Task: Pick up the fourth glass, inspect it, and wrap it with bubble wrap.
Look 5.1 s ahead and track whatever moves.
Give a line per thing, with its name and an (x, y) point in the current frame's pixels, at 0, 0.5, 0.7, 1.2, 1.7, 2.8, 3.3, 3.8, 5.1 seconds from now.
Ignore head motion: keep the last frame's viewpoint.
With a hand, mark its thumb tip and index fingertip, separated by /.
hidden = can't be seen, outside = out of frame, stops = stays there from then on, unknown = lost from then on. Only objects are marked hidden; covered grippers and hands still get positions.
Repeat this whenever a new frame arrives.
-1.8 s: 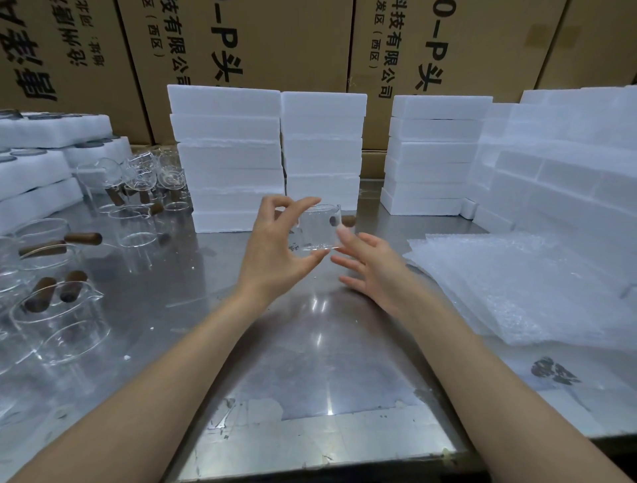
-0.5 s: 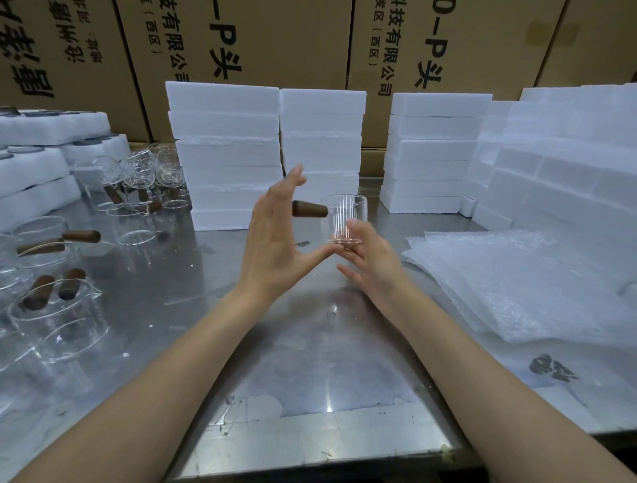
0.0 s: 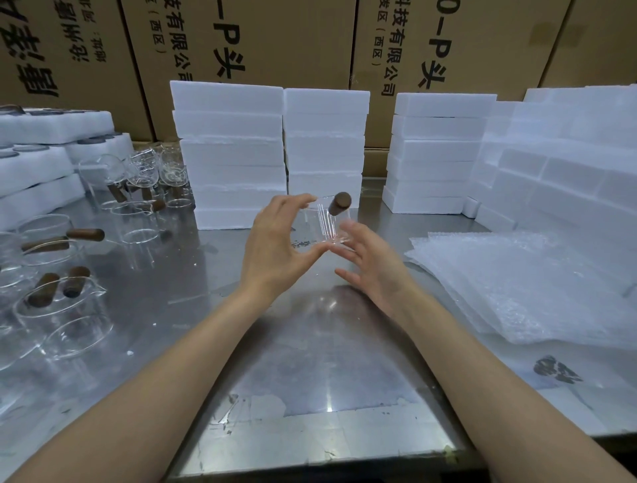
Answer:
small glass cup with wooden handle: (326, 221) (338, 214) (340, 212) (327, 227) (337, 250) (339, 256) (339, 256) (339, 256) (351, 249)
bubble wrap sheet: (525, 283) (525, 283) (525, 283) (525, 283) (525, 283) (527, 276) (536, 278) (524, 244) (298, 233)
left hand: (332, 239)/(313, 198) (351, 243)/(311, 184) (348, 247)/(315, 189) (330, 248)/(313, 205) (320, 274)/(327, 226) (310, 266)/(325, 224) (314, 263)/(327, 224) (319, 251)/(326, 220) (251, 215)/(262, 215)
right hand: (338, 220)/(332, 225) (349, 224)/(343, 228) (355, 220)/(338, 226) (372, 212)/(365, 223) (374, 234)/(367, 242) (441, 271)/(445, 260) (449, 260)/(458, 252) (443, 199)/(435, 192) (376, 231)/(376, 242)

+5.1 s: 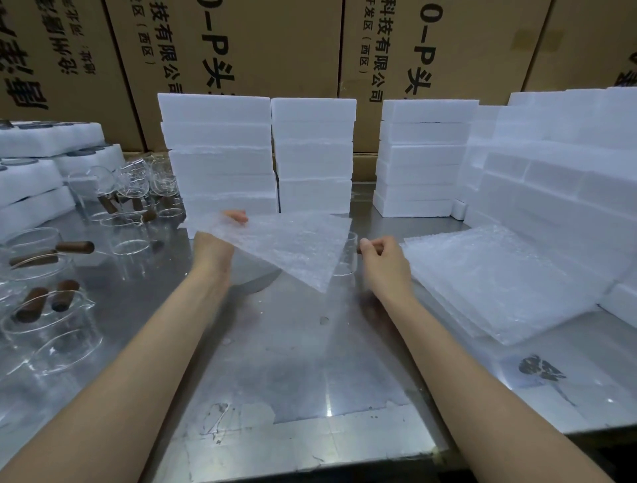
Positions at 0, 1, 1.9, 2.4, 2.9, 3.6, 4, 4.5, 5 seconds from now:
small glass cup with wooden handle: (340, 255) (325, 245) (400, 217) (401, 212) (361, 212) (307, 238) (315, 238) (322, 238) (315, 236)
bubble wrap sheet: (284, 242) (299, 255) (322, 241) (334, 258) (332, 262) (312, 243) (323, 227) (346, 259) (359, 254)
left hand: (241, 223)/(251, 224) (334, 240)/(306, 236) (298, 271)/(317, 266) (321, 271)/(316, 284) (320, 287)/(322, 285) (289, 213)/(291, 213) (345, 222)/(350, 215) (257, 199)/(244, 183) (300, 212)/(302, 219)
right hand: (365, 236)/(365, 247) (350, 225)/(355, 236) (438, 220)/(433, 224) (438, 214)/(434, 218) (396, 205)/(395, 211) (334, 231)/(337, 226) (332, 232)/(321, 237) (349, 248)/(351, 237) (332, 242)/(332, 239)

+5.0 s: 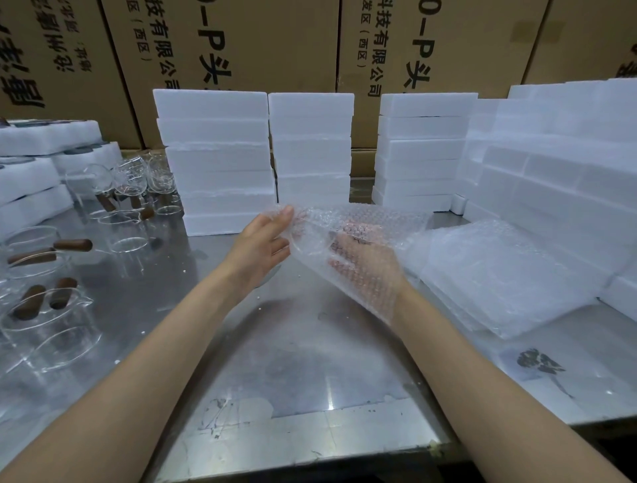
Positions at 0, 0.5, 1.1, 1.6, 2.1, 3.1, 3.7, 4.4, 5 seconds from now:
small glass cup with wooden handle: (313, 232) (332, 224) (308, 243) (289, 237) (272, 223) (316, 272) (309, 272) stops
bubble wrap sheet: (356, 249) (361, 249) (353, 249) (318, 231) (295, 196) (317, 242) (310, 255) (303, 258) (308, 266)
left hand: (297, 208)/(299, 214) (288, 245)/(309, 217) (323, 268)/(311, 216) (300, 250)/(281, 222) (287, 210)/(285, 209) (335, 291)/(338, 244) (327, 275)/(329, 245) (310, 249)/(317, 245) (305, 254)/(307, 266)
right hand: (330, 238)/(330, 234) (345, 233)/(336, 226) (337, 237)/(328, 241) (342, 227)/(333, 225) (337, 214)/(339, 226) (329, 234)/(324, 234) (319, 236)/(317, 241) (313, 246)/(313, 261) (306, 257)/(310, 266)

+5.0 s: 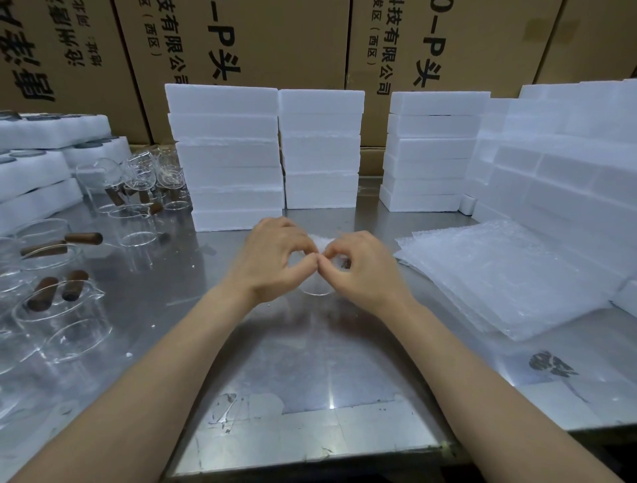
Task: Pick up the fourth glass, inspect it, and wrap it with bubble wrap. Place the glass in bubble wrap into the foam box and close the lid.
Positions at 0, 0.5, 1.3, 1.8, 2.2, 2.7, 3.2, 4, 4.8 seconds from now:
bubble wrap sheet: (317, 264) (317, 266) (319, 266) (330, 276) stops
white foam box lid: (320, 102) (320, 102) (320, 102) (320, 102) (320, 102) (320, 102) (328, 95) (365, 101) (334, 213)
white foam box base: (320, 124) (320, 124) (320, 124) (320, 124) (320, 124) (320, 124) (328, 116) (366, 125) (335, 236)
left hand: (315, 251)/(317, 263) (309, 244)/(307, 257) (295, 237)/(304, 248) (295, 201)/(308, 200) (309, 133)/(289, 128) (309, 123)/(277, 117) (313, 120)/(283, 113) (346, 154)/(319, 125) (296, 224)/(272, 248)
right hand: (316, 254)/(319, 263) (335, 265)/(310, 254) (342, 240)/(342, 253) (377, 216)/(368, 232) (360, 149)/(359, 147) (358, 132)/(374, 118) (358, 134)/(368, 120) (407, 148)/(414, 124) (395, 250)/(378, 245)

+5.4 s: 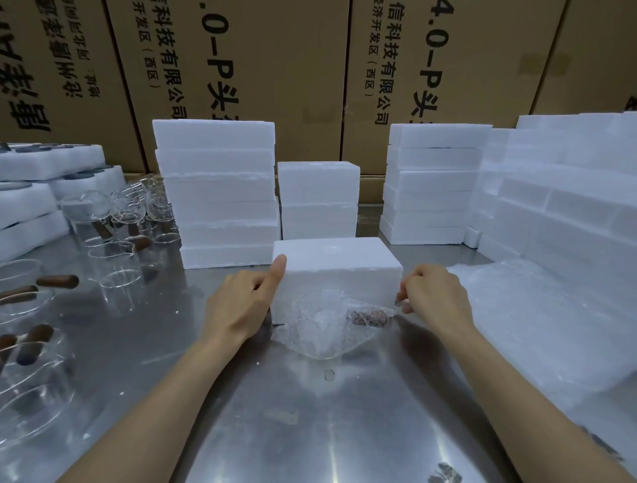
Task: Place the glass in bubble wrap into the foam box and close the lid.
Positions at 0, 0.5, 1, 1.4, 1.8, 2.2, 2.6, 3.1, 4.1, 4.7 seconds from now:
small glass cup with wooden handle: (321, 325) (321, 325) (321, 325) (328, 323) (311, 249) (322, 259) (320, 260) (313, 275) hidden hidden
bubble wrap sheet: (324, 324) (324, 324) (324, 324) (336, 323) (317, 245) (327, 256) (323, 256) (317, 273) hidden hidden
white foam box lid: (336, 264) (341, 242) (391, 211) (391, 212) (404, 208) (395, 213) (371, 211) (368, 215) (331, 252) (327, 266)
left hand: (280, 259)/(252, 299) (275, 246)/(282, 255) (355, 332)/(350, 267) (358, 325)/(349, 269) (337, 245)/(319, 215) (343, 259)/(331, 234) (342, 258)/(328, 234) (330, 272)/(324, 253) (285, 231)/(292, 237) (281, 252)/(290, 258)
right hand: (419, 284)/(405, 291) (403, 230)/(404, 241) (429, 238)/(420, 240) (427, 240)/(417, 241) (424, 244)/(408, 240) (414, 247)/(399, 245) (409, 240)/(393, 238) (407, 241)/(394, 241) (385, 236)/(390, 240) (378, 251)/(385, 263)

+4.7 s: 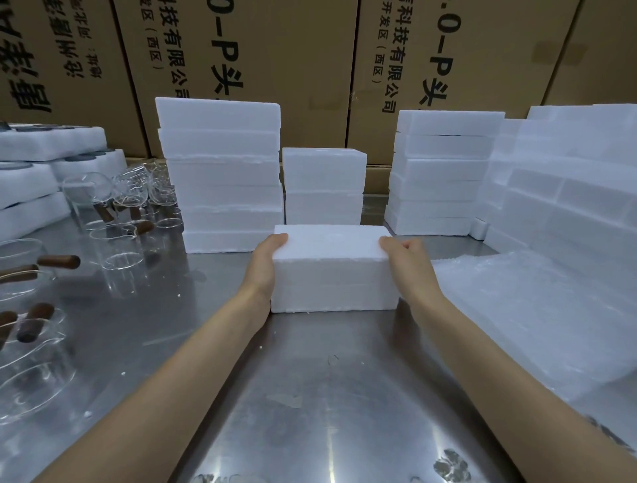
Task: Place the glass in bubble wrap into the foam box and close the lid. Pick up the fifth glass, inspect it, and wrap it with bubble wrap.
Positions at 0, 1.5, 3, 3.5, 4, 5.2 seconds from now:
white foam box lid: (332, 251) (428, 207) (448, 216) (459, 219) stops
white foam box base: (333, 296) (429, 241) (440, 241) (457, 245) stops
left hand: (285, 237)/(294, 244) (397, 198)/(386, 209) (431, 250)/(420, 233) (336, 329)/(341, 302) (94, 343)/(51, 311) (326, 313)/(354, 237)
right hand: (385, 238)/(391, 251) (466, 199)/(467, 194) (459, 209)/(477, 201) (352, 293)/(349, 299) (353, 302)/(346, 306) (365, 255)/(353, 265)

